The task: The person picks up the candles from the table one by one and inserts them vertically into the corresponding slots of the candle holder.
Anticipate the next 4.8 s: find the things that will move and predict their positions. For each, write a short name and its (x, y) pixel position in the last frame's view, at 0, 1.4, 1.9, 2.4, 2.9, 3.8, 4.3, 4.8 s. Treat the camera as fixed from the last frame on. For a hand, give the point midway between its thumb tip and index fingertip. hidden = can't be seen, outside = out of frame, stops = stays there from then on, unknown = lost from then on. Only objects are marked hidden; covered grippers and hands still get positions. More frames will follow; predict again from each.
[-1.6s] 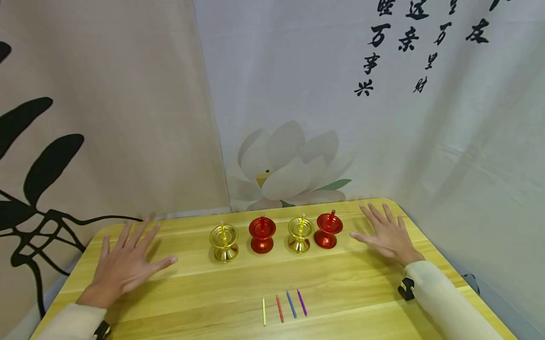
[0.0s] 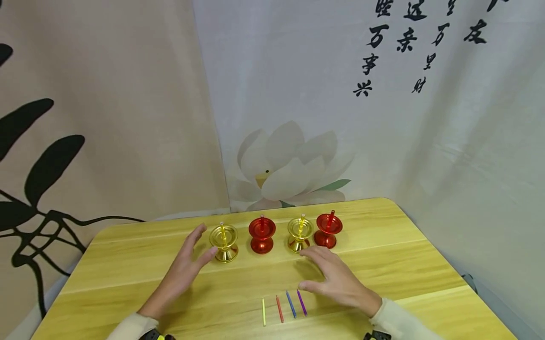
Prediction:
yellow candle: (264, 312) (258, 315) (246, 298) (233, 249) (220, 225) stops
left hand: (204, 235) (219, 236) stops
right hand: (293, 267) (256, 317) (246, 298) (229, 253) (214, 227) (213, 223) (215, 225) (248, 243)

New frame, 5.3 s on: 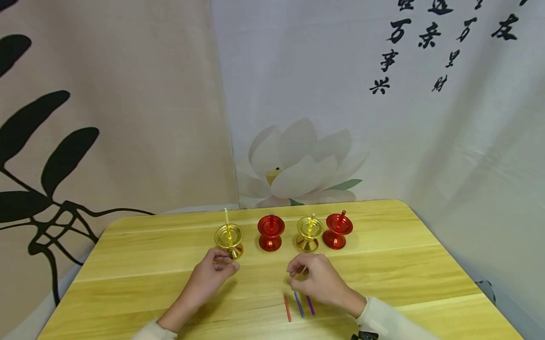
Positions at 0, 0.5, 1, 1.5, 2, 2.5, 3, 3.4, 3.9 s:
red candle: (287, 308) (286, 306) (280, 312) (278, 314) (279, 286) (274, 243) (269, 216) stops
left hand: (230, 258) (262, 241) (265, 225) (264, 226) stops
right hand: (283, 276) (280, 305) (281, 314) (279, 315) (276, 288) (269, 245) (262, 216) stops

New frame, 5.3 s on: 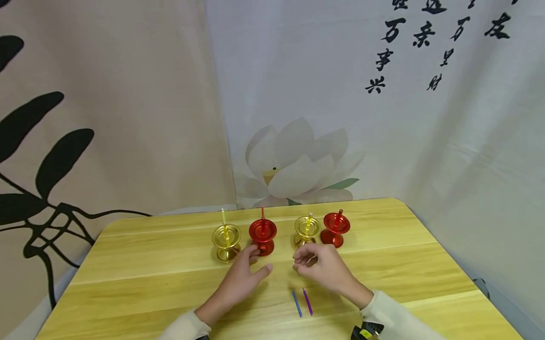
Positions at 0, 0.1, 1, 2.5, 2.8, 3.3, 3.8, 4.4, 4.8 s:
blue candle: (297, 303) (297, 303) (294, 302) (303, 251) (307, 224) (303, 207) stops
left hand: (261, 253) (266, 255) (298, 228) (294, 228) stops
right hand: (289, 263) (290, 273) (290, 307) (301, 257) (302, 230) (297, 211) stops

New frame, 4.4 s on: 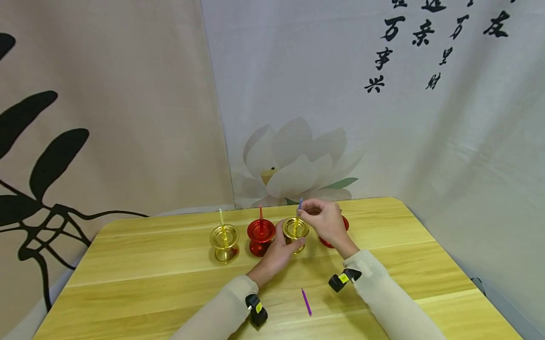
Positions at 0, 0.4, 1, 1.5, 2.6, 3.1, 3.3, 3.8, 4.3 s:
purple candle: (307, 302) (307, 302) (307, 302) (307, 302) (315, 301) (345, 273) (351, 257) (349, 219) hidden
left hand: (291, 227) (290, 226) (289, 232) (301, 251) (326, 223) stops
right hand: (294, 211) (293, 212) (304, 224) (304, 288) (318, 304) (344, 279) (348, 264) (341, 224) unknown

